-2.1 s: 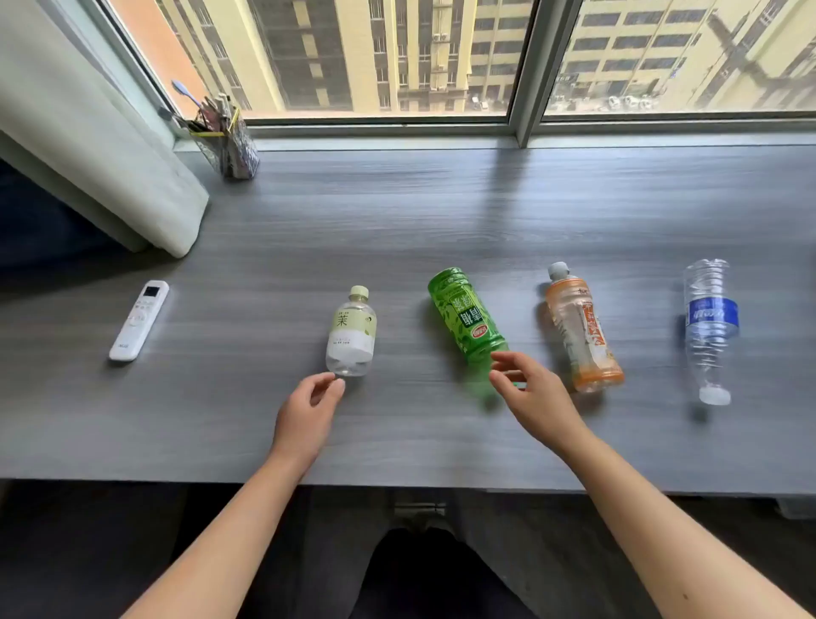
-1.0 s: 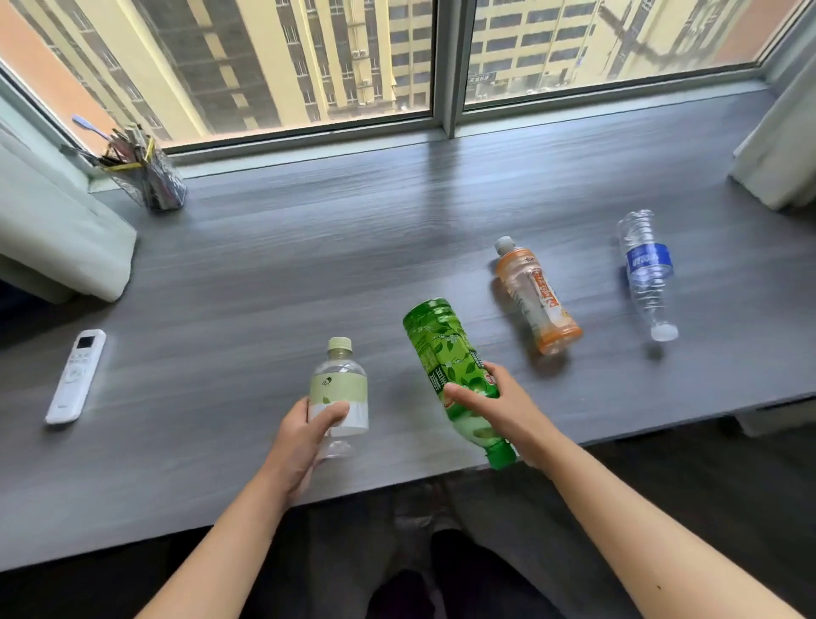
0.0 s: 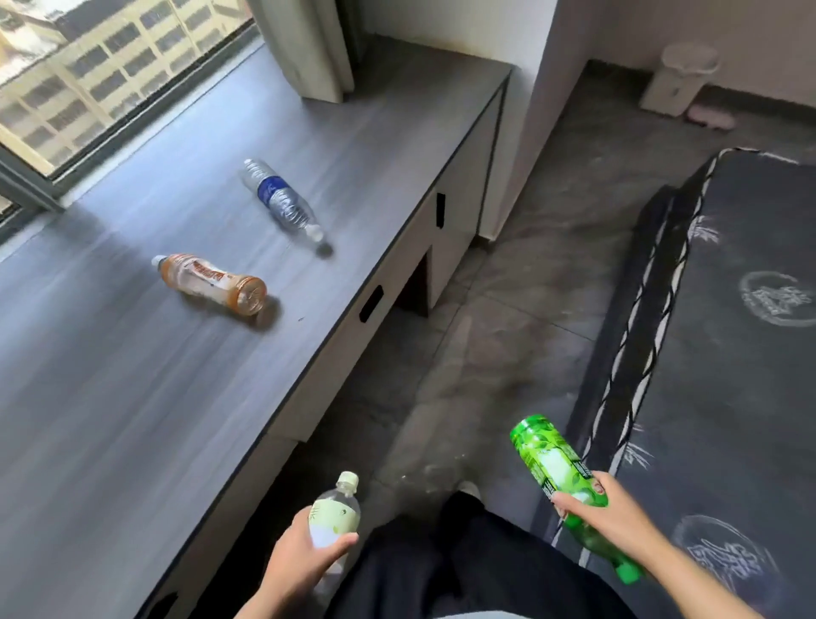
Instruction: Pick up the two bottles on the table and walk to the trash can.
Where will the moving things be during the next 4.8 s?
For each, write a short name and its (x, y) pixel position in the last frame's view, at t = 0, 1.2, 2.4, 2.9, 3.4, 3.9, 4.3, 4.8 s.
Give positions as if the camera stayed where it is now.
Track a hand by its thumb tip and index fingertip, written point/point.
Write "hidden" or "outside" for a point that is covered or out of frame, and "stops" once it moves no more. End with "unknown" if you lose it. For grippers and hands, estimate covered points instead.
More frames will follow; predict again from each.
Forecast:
small bottle with pale green and white label: (331, 527) (481, 285) (598, 100) (606, 58) (646, 14) outside outside outside
green tea bottle: (569, 491) (717, 379) (790, 174) (778, 113) (803, 72) (815, 30) outside outside
left hand: (359, 535)/(331, 511) (506, 288)/(478, 282) (629, 88)/(613, 99) (639, 40)/(608, 55) outside/(648, 9) outside outside outside
right hand: (551, 505)/(571, 488) (696, 368)/(718, 396) (780, 159)/(791, 182) (772, 101)/(789, 119) (801, 55)/(806, 74) (811, 9)/outside outside outside

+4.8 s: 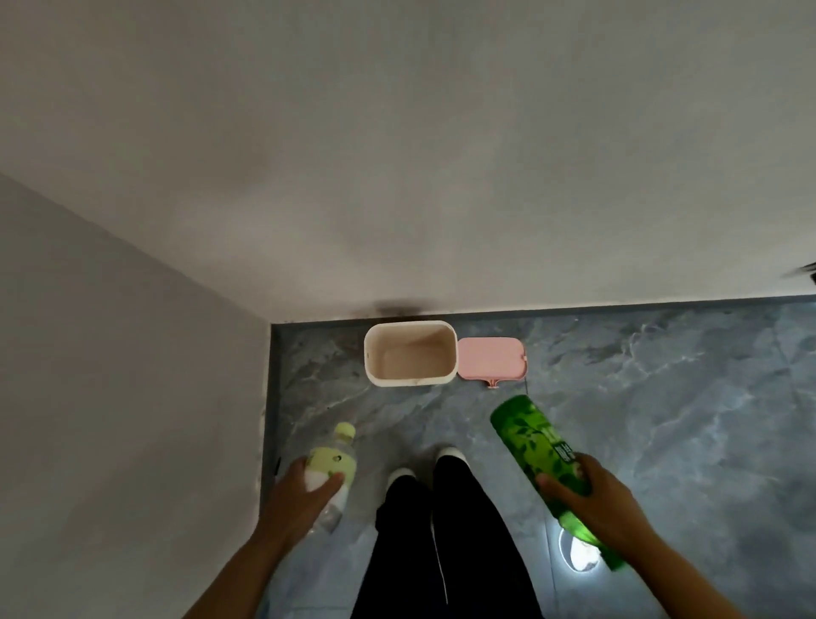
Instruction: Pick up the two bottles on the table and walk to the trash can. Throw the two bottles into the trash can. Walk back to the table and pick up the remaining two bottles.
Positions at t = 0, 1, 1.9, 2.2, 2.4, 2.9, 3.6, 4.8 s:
small bottle with pale green and white label: (329, 475) hidden (400, 358) (400, 358) (400, 358) (400, 358) hidden hidden
green tea bottle: (551, 472) (438, 372) (407, 368) (415, 360) stops
left hand: (344, 475)/(315, 460) (408, 357)/(406, 348) (380, 354)/(384, 350) (371, 358)/(375, 353) (365, 366)/(369, 364) (326, 407)/(336, 411) (276, 611)/(293, 608) outside
right hand: (536, 479)/(562, 459) (437, 380)/(442, 352) (407, 371)/(409, 356) (407, 367)/(409, 358) (418, 365)/(417, 366) (436, 395)/(434, 395) (570, 478)/(571, 492) (359, 559)/(374, 568)

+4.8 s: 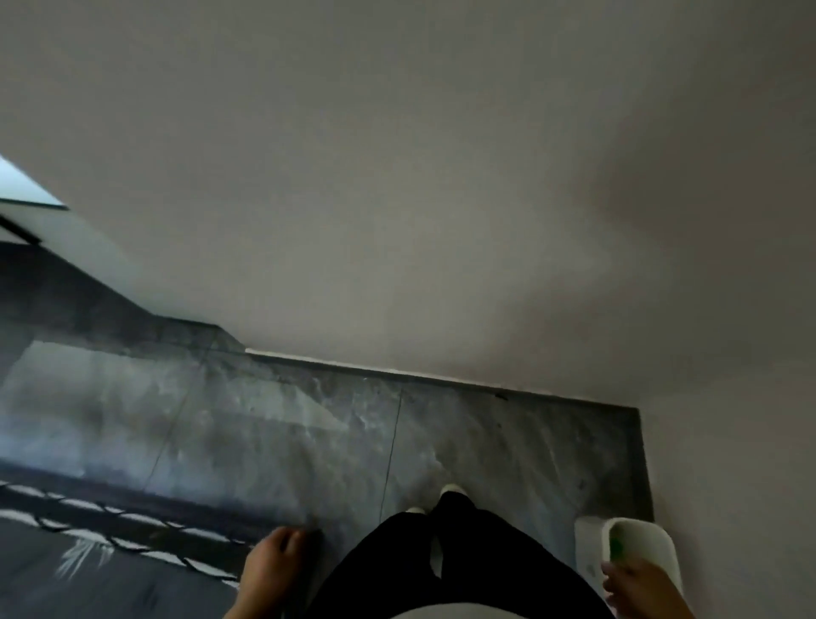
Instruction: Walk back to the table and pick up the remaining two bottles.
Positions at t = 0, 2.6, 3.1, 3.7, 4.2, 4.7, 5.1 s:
left hand: (304, 536)/(308, 546) outside outside outside outside outside outside
right hand: (611, 575)/(602, 587) outside outside outside outside outside outside

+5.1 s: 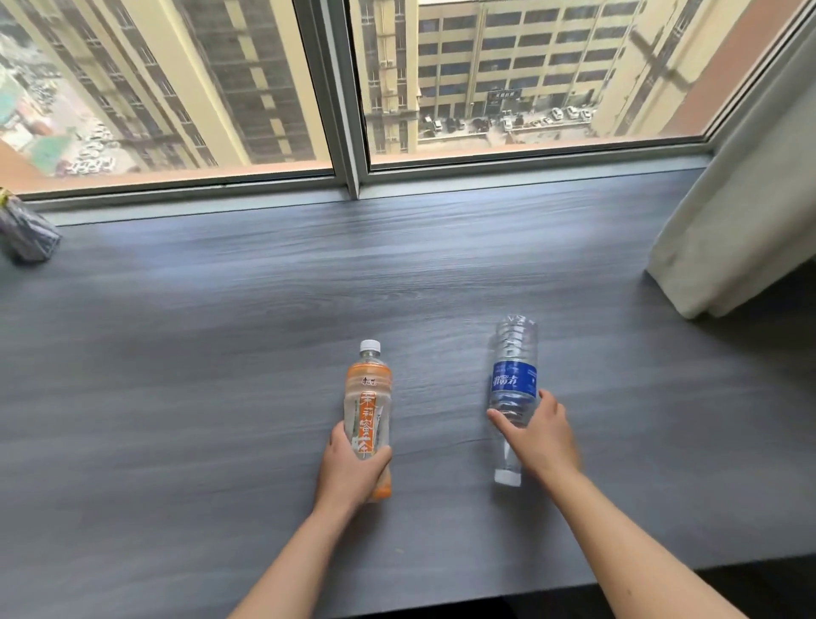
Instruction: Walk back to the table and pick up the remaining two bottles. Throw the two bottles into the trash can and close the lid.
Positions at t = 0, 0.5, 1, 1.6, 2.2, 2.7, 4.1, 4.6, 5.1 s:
bottle with orange label: (369, 420) (390, 452) (452, 578) outside outside outside outside outside outside
clear water bottle with blue label: (513, 393) (522, 404) (620, 606) outside outside outside outside outside outside
left hand: (386, 447)/(358, 426) (410, 483)/(380, 454) outside/(449, 564) outside outside outside outside outside outside
right hand: (488, 410)/(538, 391) (506, 428)/(532, 405) (609, 618)/(618, 592) outside outside outside outside outside outside

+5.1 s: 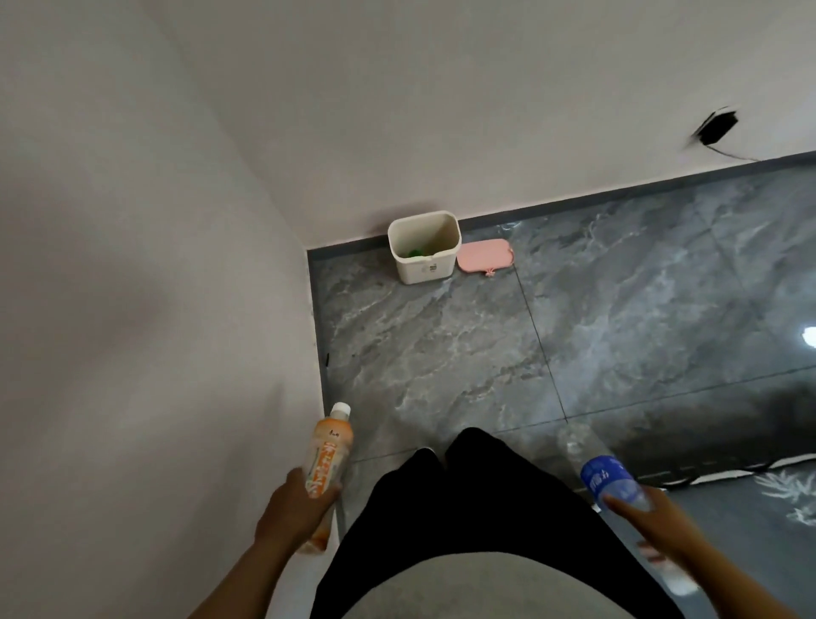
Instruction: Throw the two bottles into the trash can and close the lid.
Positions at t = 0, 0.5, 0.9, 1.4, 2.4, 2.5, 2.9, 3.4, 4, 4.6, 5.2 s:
bottle with orange label: (325, 473) (355, 369) (358, 294) (409, 224) (422, 238) stops
clear water bottle with blue label: (621, 498) (593, 350) (544, 267) (473, 234) (443, 246) (443, 244) (438, 245) (427, 250) (426, 249) (425, 253) (422, 245)
left hand: (339, 483)/(310, 478) (370, 371)/(342, 380) (371, 294)/(346, 304) (409, 235)/(396, 220) (420, 251)/(418, 247) (418, 246)/(420, 249) (410, 243)/(413, 243) (400, 240)/(401, 236) stops
right hand: (608, 510)/(626, 508) (581, 345)/(602, 346) (536, 259)/(551, 258) (470, 228)/(480, 224) (443, 246)/(449, 237) (444, 244)/(449, 235) (443, 245)/(445, 234) (429, 252)/(423, 235) (430, 251)/(424, 235) (423, 249)/(421, 239) (423, 243)/(419, 232)

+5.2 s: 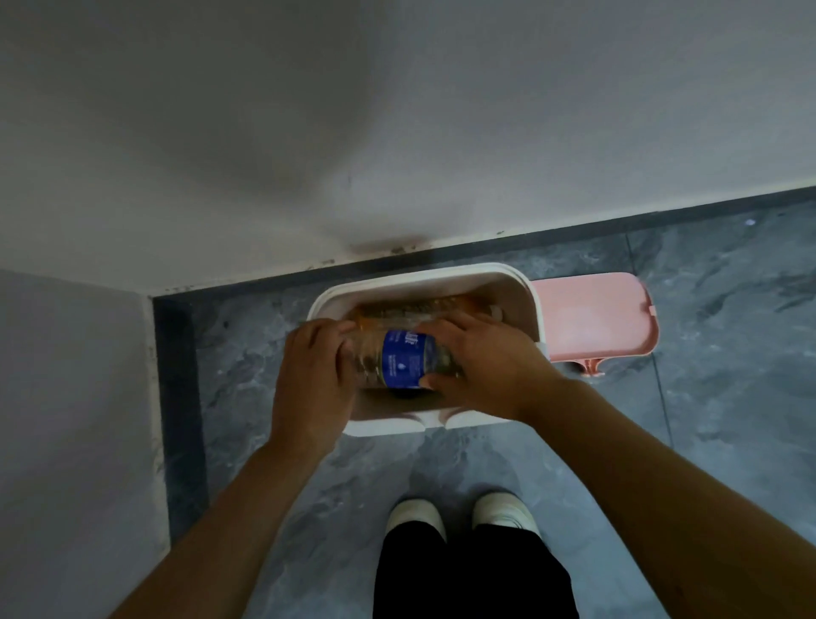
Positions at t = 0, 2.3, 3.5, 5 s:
clear water bottle with blue label: (418, 359) (434, 376) (434, 376) hidden
pink trash can lid: (594, 316) (594, 316) (652, 298) (423, 349)
left hand: (344, 341)/(351, 328) (372, 349)/(370, 335) (335, 354)/(341, 351) (328, 364)/(321, 357)
right hand: (418, 380)/(411, 321) (548, 368)/(546, 371) (682, 336)/(720, 346) (509, 374)/(531, 340)

